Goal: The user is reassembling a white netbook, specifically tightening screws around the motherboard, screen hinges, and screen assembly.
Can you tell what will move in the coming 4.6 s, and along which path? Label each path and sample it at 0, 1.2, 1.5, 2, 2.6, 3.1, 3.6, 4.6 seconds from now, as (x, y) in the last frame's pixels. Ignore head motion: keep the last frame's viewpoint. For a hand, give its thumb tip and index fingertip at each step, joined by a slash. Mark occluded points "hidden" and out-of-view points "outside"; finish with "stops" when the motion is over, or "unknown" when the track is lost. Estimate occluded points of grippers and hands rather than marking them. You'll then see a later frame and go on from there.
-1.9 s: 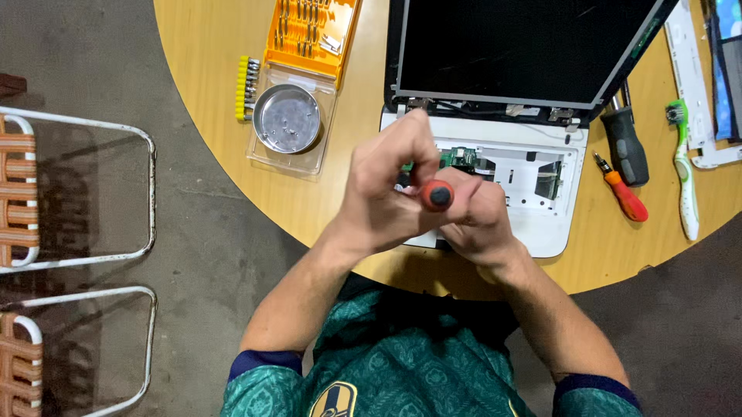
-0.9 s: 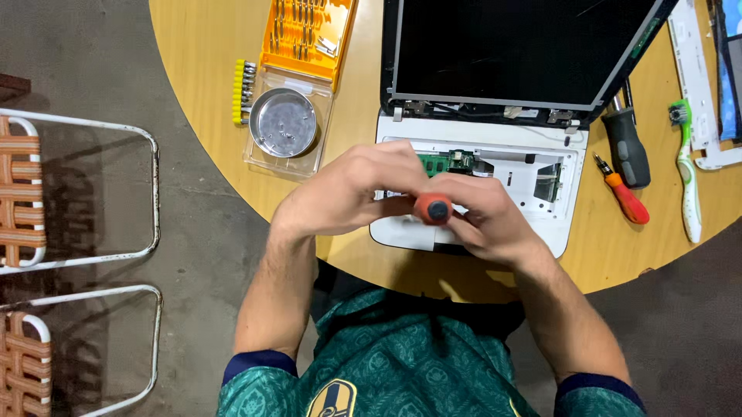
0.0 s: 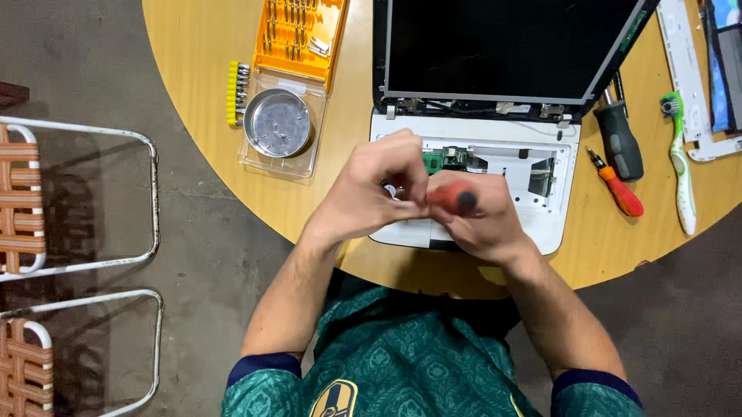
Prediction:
long red-handled screwdriver: (448, 199) (608, 149) (603, 148) (623, 164) (590, 169) (561, 165) (690, 221) (648, 199)
left hand: (449, 218)/(428, 205) (379, 199)/(364, 194) (378, 197)/(364, 192) (373, 193)/(362, 191) (357, 198)/(355, 197) (352, 201)/(350, 200) (374, 205)/(367, 201) (372, 198)/(361, 194)
right hand: (423, 208)/(414, 202) (562, 145)/(556, 146) (564, 140)/(561, 143) (609, 152)/(607, 153) (566, 159)/(570, 157) (534, 154)/(540, 154) (665, 205)/(667, 203) (629, 231)/(617, 224)

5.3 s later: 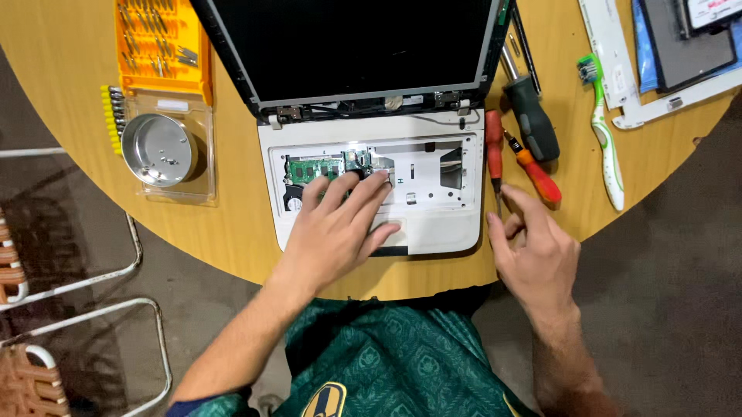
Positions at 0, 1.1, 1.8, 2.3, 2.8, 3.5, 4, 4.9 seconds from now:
long red-handled screwdriver: (495, 174) (502, 149) stops
large gray-handled screwdriver: (525, 104) (525, 104) (525, 104) (525, 104) (525, 104) (525, 104) (527, 99) (601, 132)
left hand: (394, 221)/(386, 189) (384, 205)/(384, 193) (369, 212)/(378, 193) (371, 208)/(368, 200) (374, 209)/(376, 194) (403, 234)/(407, 203) (467, 246)/(480, 195) (475, 238)/(466, 185)
right hand: (498, 214)/(509, 192) (451, 161)/(494, 157) (460, 160)/(484, 158) (442, 153)/(474, 150) (457, 156)/(477, 163) (532, 180)/(544, 182) (520, 130)/(550, 117) (639, 144)/(641, 120)

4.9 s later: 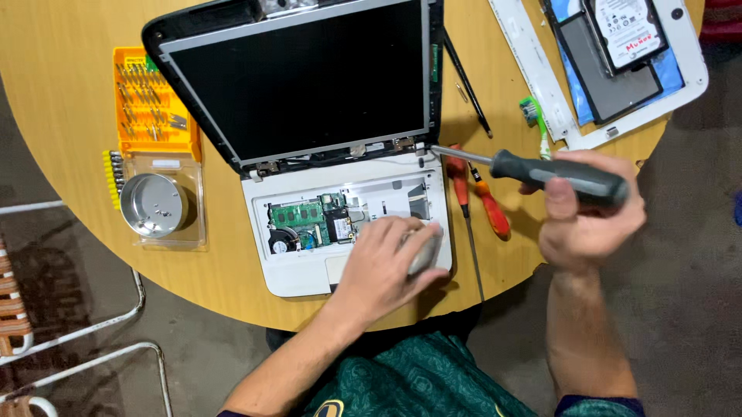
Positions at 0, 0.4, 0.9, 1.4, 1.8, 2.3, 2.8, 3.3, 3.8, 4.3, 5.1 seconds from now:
large gray-handled screwdriver: (536, 173) (513, 164) (416, 259) (416, 259) (416, 259) (416, 259) (416, 259) (416, 259) (416, 259) (416, 259) (430, 256)
left hand: (445, 270)/(431, 222) (260, 192)/(244, 176) (265, 192)/(247, 168) (258, 186)/(248, 174) (256, 187)/(246, 178) (255, 188)/(247, 180) (249, 195)/(246, 178) (261, 186)/(247, 177) (258, 188)/(246, 182) (255, 194)/(249, 194) (328, 189)/(326, 175)
right hand: (565, 183)/(571, 159) (531, 190)/(566, 163) (423, 186)/(435, 162) (391, 181)/(419, 152) (390, 179)/(415, 144) (393, 179)/(415, 145) (396, 179)/(415, 148) (391, 178)/(414, 147) (388, 176)/(414, 142) (489, 176)/(517, 155) (521, 224)/(541, 192)

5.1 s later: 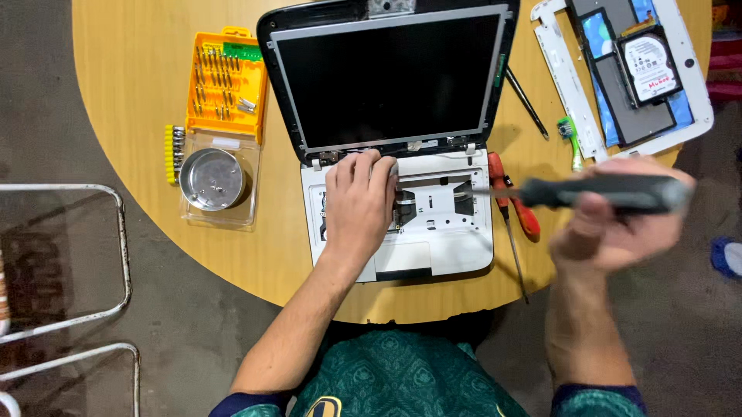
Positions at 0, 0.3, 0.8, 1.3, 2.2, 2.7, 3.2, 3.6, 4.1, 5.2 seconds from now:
large gray-handled screwdriver: (568, 192) (466, 143) (442, 118) (422, 95) (467, 75) (460, 93) (460, 103) (447, 95) (433, 88) (438, 62)
left hand: (390, 175)/(391, 163) (385, 173)/(388, 162) (376, 178)/(393, 163) (372, 183)/(391, 161) (371, 178)/(390, 163) (272, 120)/(275, 130) (286, 109)/(304, 142) (286, 112)/(297, 147) stops
right hand: (600, 198)/(606, 179) (476, 138)/(495, 119) (430, 101)/(471, 102) (410, 78)/(455, 45) (475, 37)/(518, 5) (458, 66)/(505, 44) (456, 75)/(511, 54) (455, 68)/(519, 38) (449, 63)/(502, 32) (451, 35)/(495, 6)

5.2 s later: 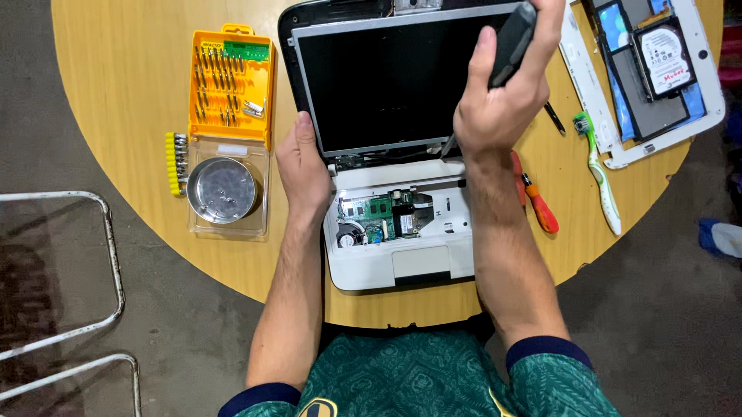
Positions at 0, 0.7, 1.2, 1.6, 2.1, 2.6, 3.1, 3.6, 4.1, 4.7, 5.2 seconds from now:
large gray-handled screwdriver: (501, 67) (524, 161) (522, 107) (493, 71) (480, 59) (499, 88) (493, 102) (465, 56) (467, 56) (476, 67) (619, 196)
left hand: (303, 117)/(317, 152) (304, 119)/(318, 151) (304, 119)/(318, 151) (304, 119)/(317, 151) (304, 121)/(319, 151) (305, 120)/(319, 151) (308, 119)/(322, 150) (307, 118)/(320, 150) (306, 119)/(318, 149) (307, 118)/(317, 151) (318, 236)/(310, 218)
right hand: (488, 33)/(544, 2) (548, 146)/(607, 148) (518, 77)/(579, 60) (475, 41)/(526, 13) (461, 30)/(494, 9) (495, 56)/(535, 32) (483, 70)/(530, 48) (447, 28)/outside (452, 28)/outside (460, 36)/(489, 15) (640, 153)/(652, 126)

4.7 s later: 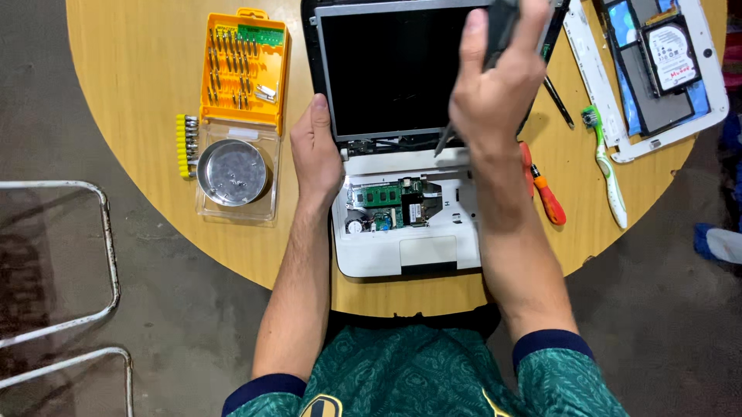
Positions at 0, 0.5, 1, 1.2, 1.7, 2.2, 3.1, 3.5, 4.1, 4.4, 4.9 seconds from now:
large gray-handled screwdriver: (494, 49) (626, 186) (594, 185) (579, 179) (577, 153) stops
left hand: (320, 100)/(329, 134) (328, 219)/(320, 201) (341, 223)/(333, 230) (334, 226)/(331, 227) (370, 252)/(359, 233) (436, 269)/(425, 229) (427, 272)/(430, 239) (424, 270)/(419, 257) (421, 276)/(423, 238) (407, 277)/(405, 224) (401, 280)/(396, 224)
right hand: (480, 17)/outside (649, 142)/(661, 115) (606, 146)/(642, 120) (581, 141)/(610, 117) (567, 127)/(597, 112) (491, 244)/(512, 211) (430, 275)/(438, 218) stops

